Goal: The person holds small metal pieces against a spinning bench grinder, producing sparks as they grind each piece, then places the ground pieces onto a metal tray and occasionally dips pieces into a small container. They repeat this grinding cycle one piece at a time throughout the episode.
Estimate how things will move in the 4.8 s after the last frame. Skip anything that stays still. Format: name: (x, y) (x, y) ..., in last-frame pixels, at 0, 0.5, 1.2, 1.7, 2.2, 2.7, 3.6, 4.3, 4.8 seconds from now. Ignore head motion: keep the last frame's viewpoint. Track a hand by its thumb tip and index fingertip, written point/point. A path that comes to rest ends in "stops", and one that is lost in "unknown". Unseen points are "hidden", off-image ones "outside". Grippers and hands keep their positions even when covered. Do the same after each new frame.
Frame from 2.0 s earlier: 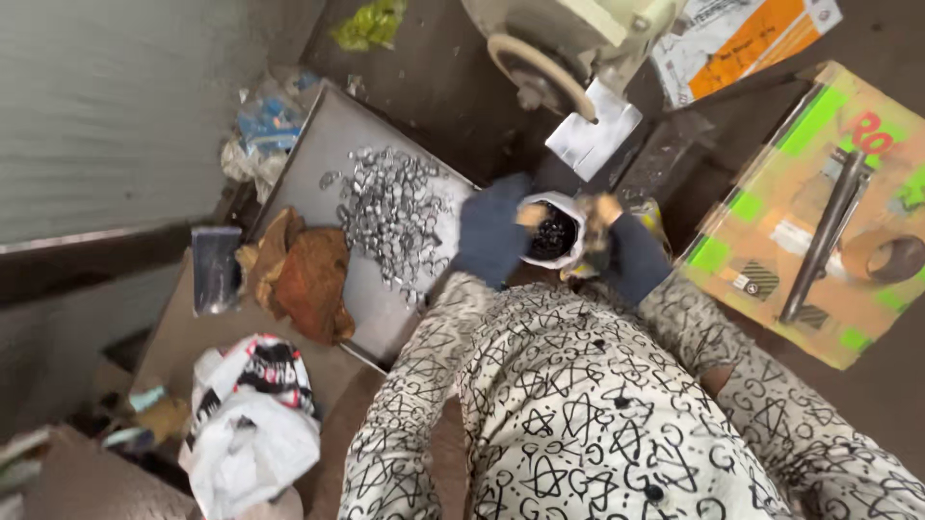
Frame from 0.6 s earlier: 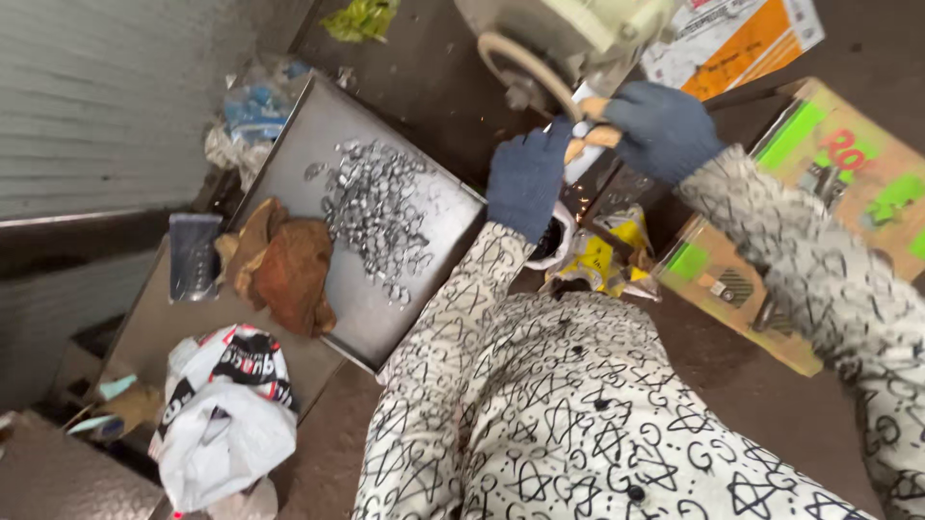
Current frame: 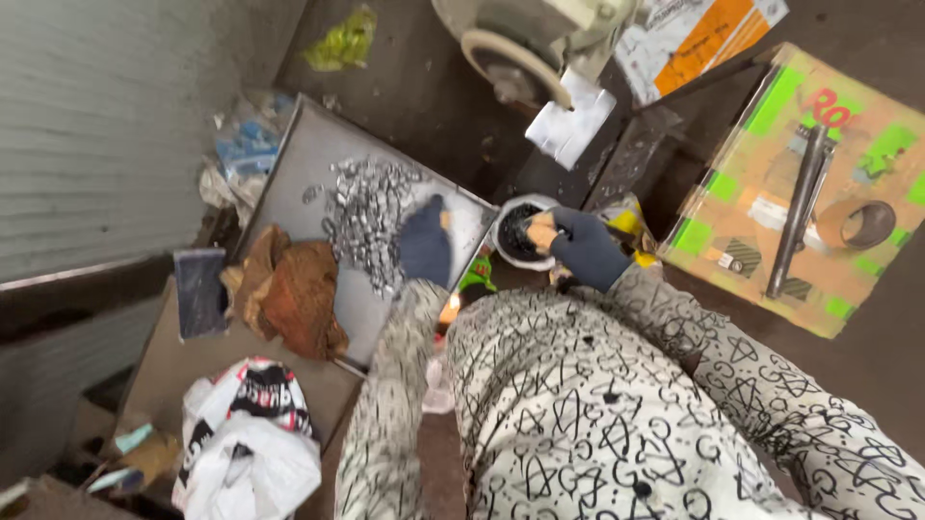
small metal piece: hidden (571, 117) (605, 110) hidden hidden hidden hidden hidden hidden
small metal piece: hidden hidden hidden hidden (493, 220) (534, 202) (569, 116) hidden hidden
left hand: (445, 212)/(443, 186) (549, 133)/(538, 110) (572, 178)/(568, 148) (463, 228)/(459, 202) (493, 229)/(484, 199) (535, 209)/(526, 178) (541, 136)/(534, 123) (461, 161)/(419, 136) (526, 202)/(521, 180)
right hand: (533, 236)/(531, 229) (577, 139)/(589, 115) (606, 126)/(613, 100) (540, 246)/(547, 220) (545, 244)/(546, 225) (558, 233)/(548, 208) (578, 135)/(584, 111) (576, 206)/(552, 211) (539, 221)/(543, 192)

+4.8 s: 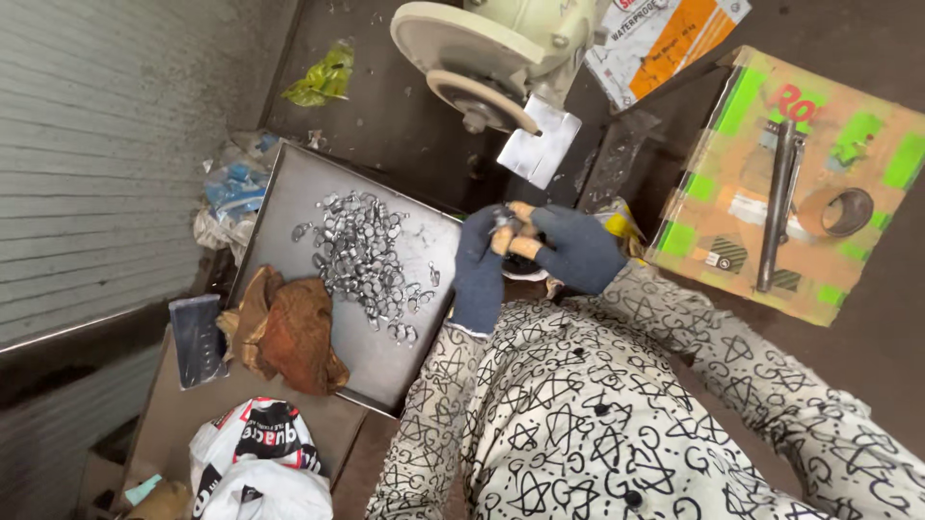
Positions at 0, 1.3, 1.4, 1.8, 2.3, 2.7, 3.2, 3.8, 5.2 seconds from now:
small metal piece: hidden hidden hidden (491, 219) (539, 142) (545, 140) (537, 142) hidden hidden
left hand: (505, 224)/(500, 203) (493, 204)/(469, 176) (431, 214)/(411, 184) (493, 220)/(478, 201) (522, 163)/(516, 136) (522, 165)/(513, 136) (525, 174)/(516, 140) (412, 234)/(396, 210) (515, 169)/(513, 133)
right hand: (520, 242)/(522, 212) (562, 215)/(548, 221) (553, 243)/(538, 247) (514, 250)/(512, 219) (554, 160)/(557, 127) (554, 161)/(557, 131) (559, 140)/(540, 117) (548, 230)/(568, 224) (558, 142)/(537, 122)

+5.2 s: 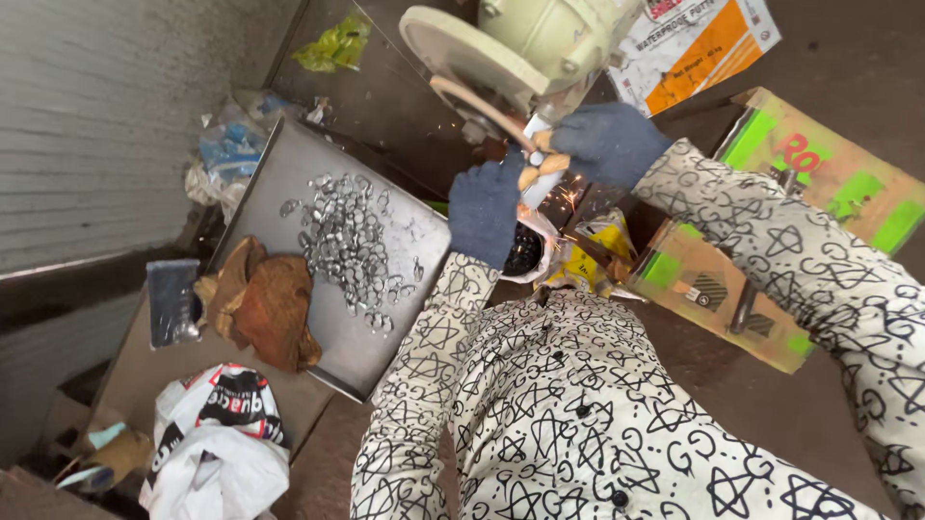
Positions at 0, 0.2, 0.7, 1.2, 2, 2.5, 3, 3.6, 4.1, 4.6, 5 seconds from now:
small metal piece: hidden hidden hidden hidden hidden (473, 243) (539, 156) hidden hidden hidden hidden
left hand: (510, 181)/(514, 145) (521, 192)/(526, 165) (411, 214)/(394, 185) (511, 183)/(516, 152) (560, 241)/(542, 206) (478, 248)/(463, 226) (518, 169)/(513, 152) (524, 215)/(523, 184) (422, 204)/(418, 186) (515, 187)/(509, 166) (514, 194)/(508, 156)
right hand: (554, 165)/(536, 143) (551, 171)/(543, 141) (515, 266)/(509, 264) (542, 192)/(554, 173) (590, 187)/(571, 192) (505, 277)/(506, 249) (541, 178)/(553, 153) (599, 187)/(581, 181) (499, 257)/(497, 249) (538, 199)/(538, 181) (538, 196)/(549, 173)

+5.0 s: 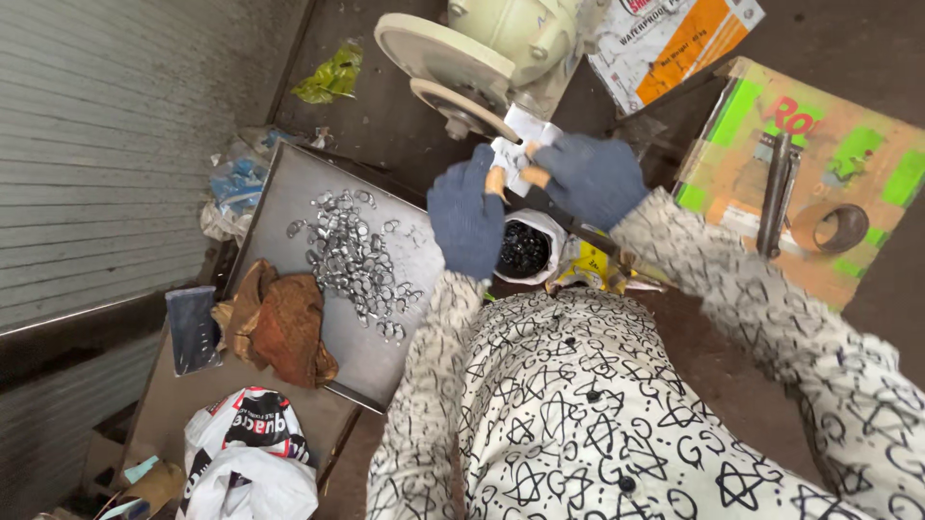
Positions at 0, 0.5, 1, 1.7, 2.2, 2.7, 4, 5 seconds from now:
small metal piece: hidden hidden hidden (515, 179) (523, 145) hidden hidden hidden
left hand: (502, 183)/(492, 147) (507, 167)/(496, 145) (516, 228)/(490, 195) (500, 191)/(498, 163) (499, 170)/(503, 153) (527, 197)/(521, 178) (499, 191)/(486, 155) (477, 214)/(449, 192)
right hand: (525, 181)/(534, 159) (548, 158)/(532, 134) (575, 198)/(558, 208) (520, 205)/(531, 180) (528, 164)/(543, 147) (566, 159)/(559, 150) (527, 182)/(528, 157) (548, 226)/(527, 231)

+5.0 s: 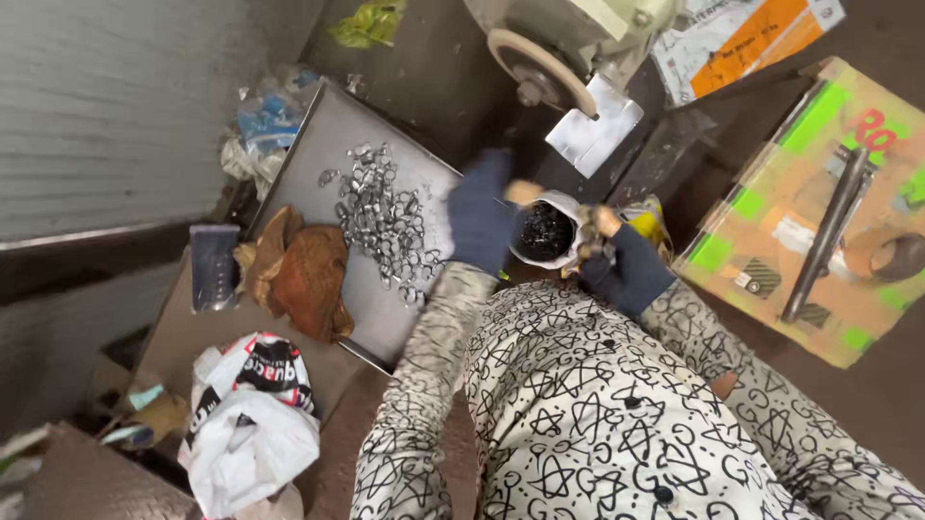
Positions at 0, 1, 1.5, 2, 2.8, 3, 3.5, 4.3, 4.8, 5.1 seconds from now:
left hand: (530, 190)/(503, 161) (559, 142)/(558, 123) (602, 191)/(591, 150) (456, 223)/(451, 191) (561, 159)/(566, 124) (564, 158)/(565, 125) (559, 138)/(555, 128) (442, 140)/(409, 124) (513, 200)/(512, 170) (570, 147)/(566, 117)
right hand: (604, 212)/(578, 215) (599, 146)/(610, 121) (659, 130)/(657, 130) (542, 244)/(543, 234) (600, 153)/(610, 134) (605, 148)/(612, 118) (599, 143)/(613, 117) (591, 234)/(585, 237) (555, 231)/(560, 196) (601, 148)/(613, 124)

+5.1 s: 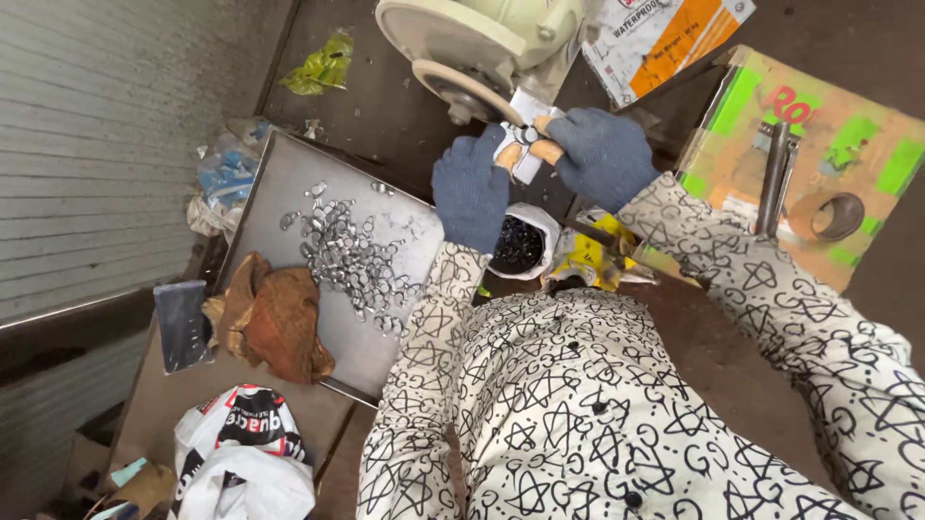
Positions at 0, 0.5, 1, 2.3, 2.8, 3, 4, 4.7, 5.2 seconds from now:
small metal piece: hidden hidden hidden hidden hidden hidden (519, 140) (525, 132) (553, 121)
left hand: (508, 158)/(499, 131) (510, 156)/(503, 126) (417, 189)/(377, 161) (510, 154)/(503, 124) (372, 200)/(346, 162) (361, 213)/(353, 197) (508, 160)/(499, 135) (495, 150)/(493, 135) (522, 183)/(526, 163)
right hand: (533, 154)/(541, 131) (545, 132)/(532, 111) (541, 226)/(520, 236) (540, 139)/(527, 118) (539, 231)/(519, 239) (504, 247)/(495, 248) (536, 147)/(542, 129) (530, 151)/(540, 131) (554, 138)/(560, 103)

